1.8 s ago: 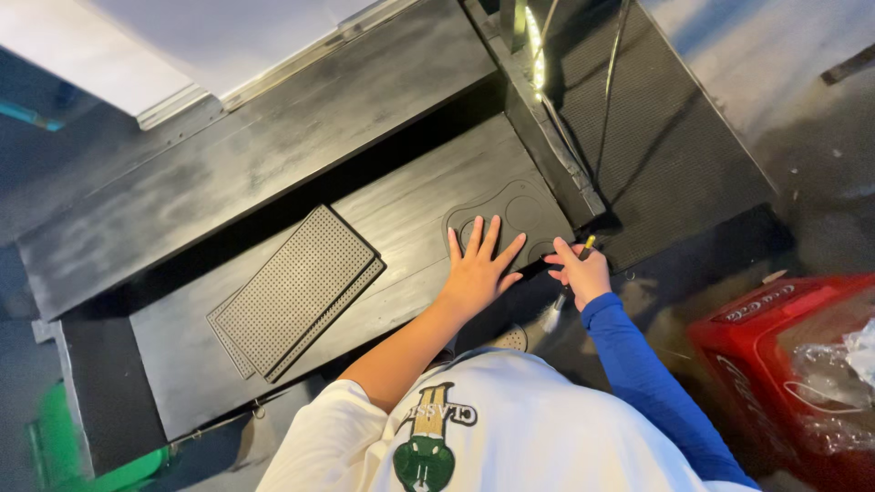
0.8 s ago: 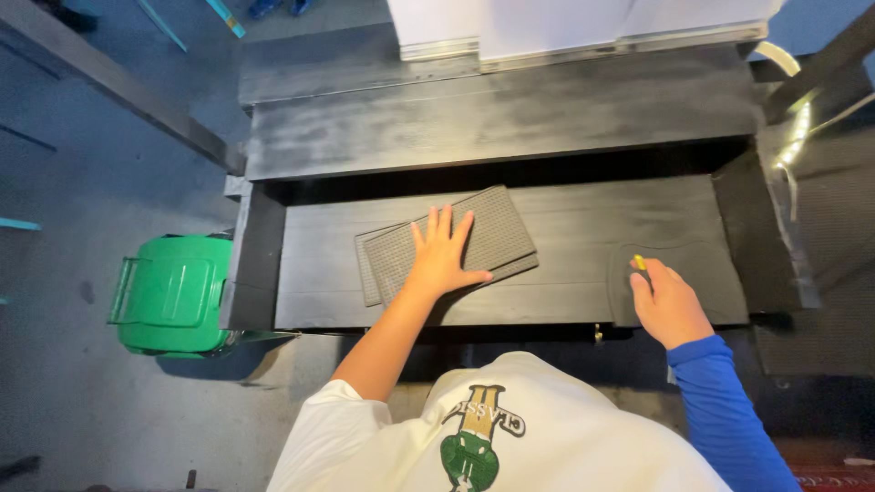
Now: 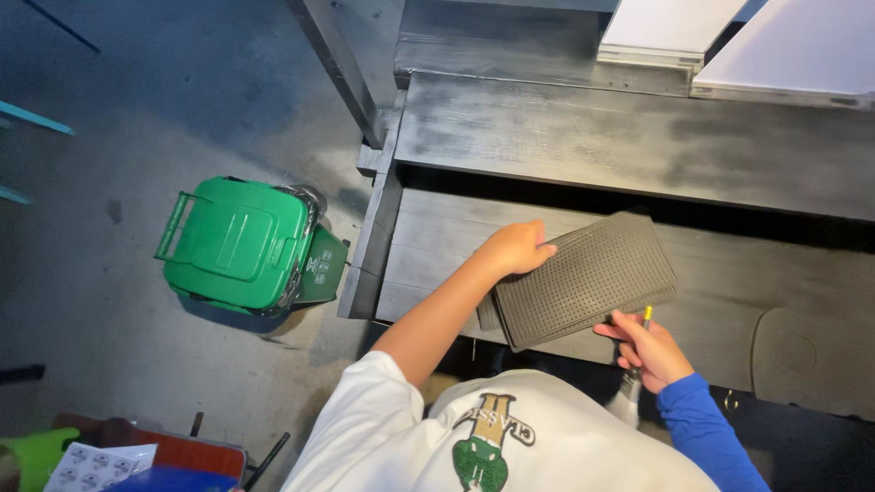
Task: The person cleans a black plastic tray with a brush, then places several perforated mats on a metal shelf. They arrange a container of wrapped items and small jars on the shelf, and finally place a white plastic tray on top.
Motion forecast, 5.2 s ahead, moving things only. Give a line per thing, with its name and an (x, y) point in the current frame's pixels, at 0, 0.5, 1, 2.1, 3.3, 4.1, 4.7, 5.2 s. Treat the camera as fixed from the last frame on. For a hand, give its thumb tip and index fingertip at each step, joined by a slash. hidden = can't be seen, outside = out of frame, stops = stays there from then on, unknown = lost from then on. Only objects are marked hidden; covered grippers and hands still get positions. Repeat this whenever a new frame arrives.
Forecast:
paintbrush with yellow-tipped handle: (634, 372) (602, 320) (654, 278) (513, 251) (665, 346) (667, 305) (660, 312) (636, 267)
perforated rectangular rubber mat: (571, 282) (516, 285) (444, 260) (428, 254) stops
perforated rectangular rubber mat: (585, 286) (552, 284) (604, 286) (610, 278) (597, 290) (506, 265) stops
perforated rectangular rubber mat: (585, 277) (548, 276) (602, 281) (609, 272) (604, 284) (598, 281) (590, 282) (589, 280)
left hand: (555, 250)/(537, 245) (484, 267)/(480, 270) (410, 256)/(394, 253) (423, 329)/(425, 323) (564, 280)/(555, 268) (466, 265)/(459, 260) (473, 295)/(466, 265) (489, 345)/(487, 324)
right hand: (620, 314)/(615, 325) (576, 276)/(579, 267) (634, 282)/(660, 301) (489, 208)/(484, 215) (647, 293)/(649, 294) (633, 259)/(645, 261) (624, 267)/(634, 270) (619, 266)/(641, 265)

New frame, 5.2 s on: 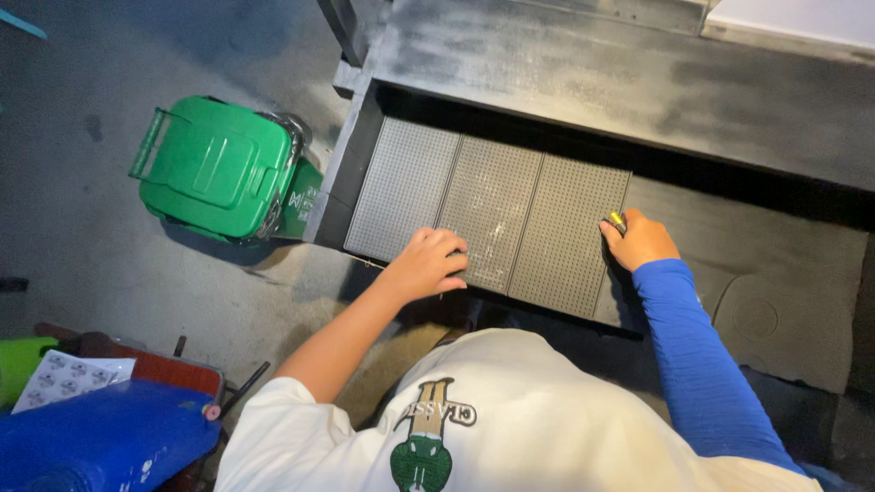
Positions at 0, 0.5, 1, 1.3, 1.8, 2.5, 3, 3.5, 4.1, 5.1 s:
paintbrush with yellow-tipped handle: (619, 225) (601, 257) (630, 314) (614, 313) (619, 249) (625, 249) (662, 321) outside outside outside
left hand: (461, 288)/(460, 267) (458, 288)/(459, 268) (462, 293)/(466, 264) (465, 290)/(468, 264) (507, 294)/(506, 242) (503, 224)/(495, 170) (503, 220)/(498, 159) (664, 464)/(637, 464) outside outside
right hand: (602, 223)/(625, 223) (579, 260)/(611, 267) (552, 299)/(584, 267) (542, 314)/(565, 246) (592, 243)/(621, 236) (600, 246)/(622, 251) (649, 310)/(643, 322) outside outside outside

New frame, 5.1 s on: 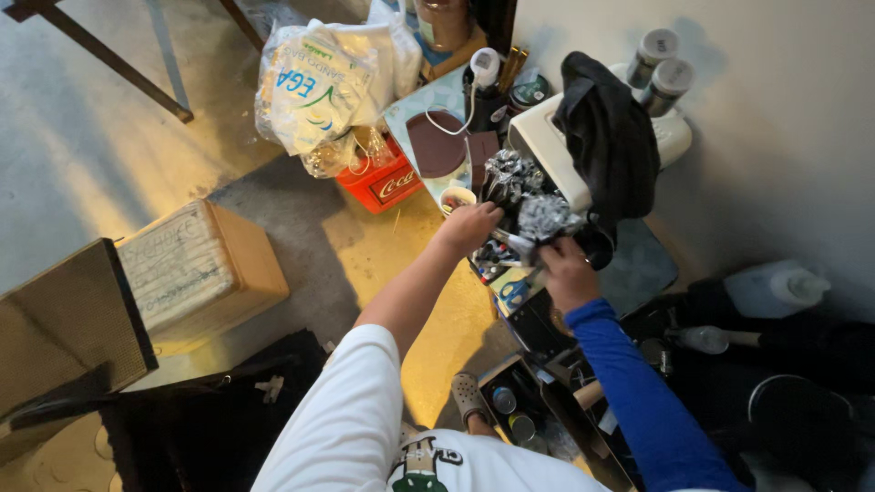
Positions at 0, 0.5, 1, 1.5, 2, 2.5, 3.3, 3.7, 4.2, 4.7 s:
paintbrush with yellow-tipped handle: (503, 241) (315, 290) outside outside outside outside outside outside outside outside
black cup of wrapped black straws: (511, 184) (251, 218) outside outside outside outside outside outside outside hidden
black cup of clear-wrapped straws: (547, 225) (410, 172) outside outside outside outside outside outside outside hidden
left hand: (489, 227)/(498, 217) (293, 278)/(292, 247) outside outside outside outside outside outside outside outside
right hand: (545, 271)/(541, 252) (470, 199)/(458, 197) (38, 273)/(25, 256) outside (64, 313)/outside (45, 306)/outside outside outside outside (108, 325)/(64, 299)

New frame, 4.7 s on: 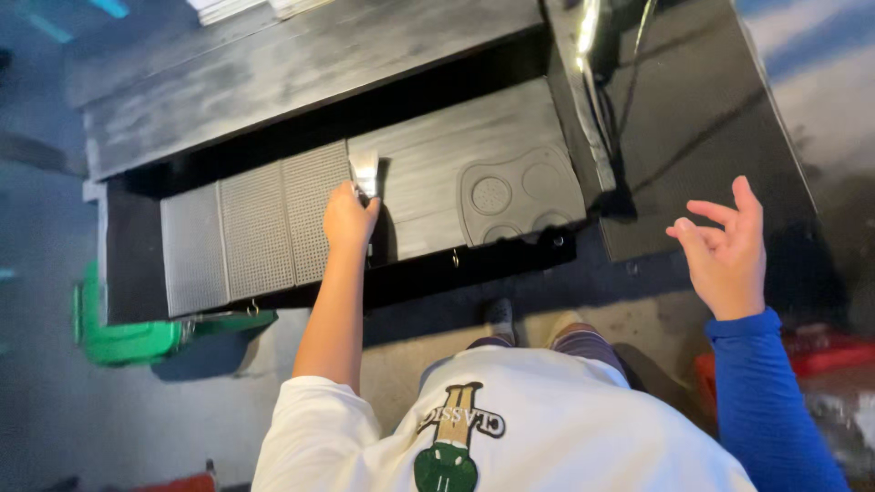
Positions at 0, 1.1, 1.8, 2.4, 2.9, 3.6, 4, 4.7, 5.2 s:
small brown box holder: hidden outside outside outside outside outside outside outside (834, 161)
left hand: (376, 195)/(355, 185) (579, 299)/(571, 297) (550, 397)/(579, 387) (535, 336)/(562, 311) (475, 416)/(511, 403) (648, 404)/(678, 397) (682, 438)/(703, 431) outside/(765, 480) (662, 213)/(672, 201)
right hand: (687, 227)/(742, 186) outside outside outside outside outside outside outside (819, 187)/outside

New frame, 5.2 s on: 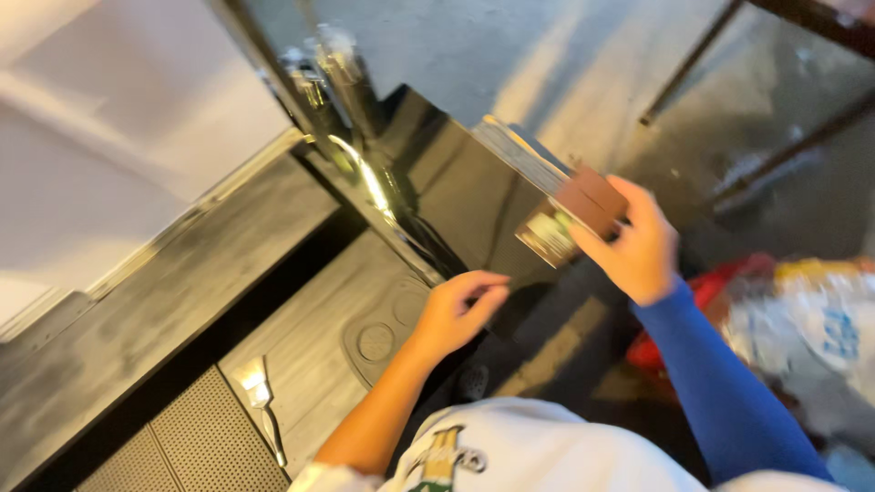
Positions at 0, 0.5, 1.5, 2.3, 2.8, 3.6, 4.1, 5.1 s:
small brown box holder: (574, 215) (394, 78) hidden hidden hidden hidden hidden hidden
left hand: (502, 298)/(504, 284) (346, 334)/(350, 326) outside outside outside outside outside outside
right hand: (579, 233)/(611, 188) (394, 74)/(415, 40) (733, 464)/(740, 454) outside outside outside outside outside

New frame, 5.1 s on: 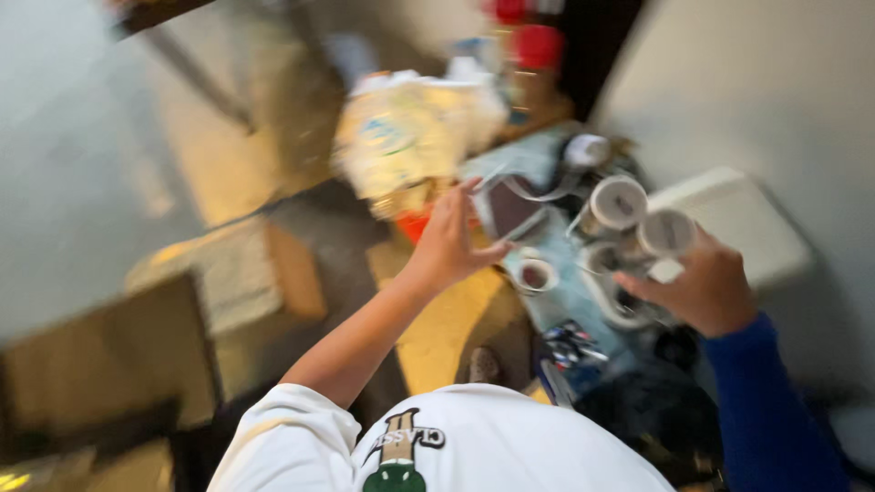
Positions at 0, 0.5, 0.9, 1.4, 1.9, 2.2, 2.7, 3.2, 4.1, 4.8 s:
pair of spice shakers in clear holder: (634, 230) (291, 418) outside outside outside outside hidden hidden hidden hidden
small clear acrylic box: (503, 215) outside outside outside outside hidden hidden hidden hidden hidden
black-handled coffee tamper: hidden hidden hidden hidden hidden hidden (600, 282) hidden hidden (547, 238)
round black coffee distributor: hidden hidden hidden hidden hidden hidden (617, 317) (599, 309) (578, 299) (575, 306)
left hand: (507, 247)/(478, 178) outside outside outside outside outside (391, 381)/(384, 361) (535, 307)/(533, 301) (621, 269)/(631, 253) (552, 251)/(545, 233)
right hand: (619, 278)/(647, 240) (318, 471)/(291, 426) outside outside outside outside (514, 359)/(531, 316) (591, 311)/(616, 291) (570, 311)/(580, 290) (610, 309)/(612, 319)

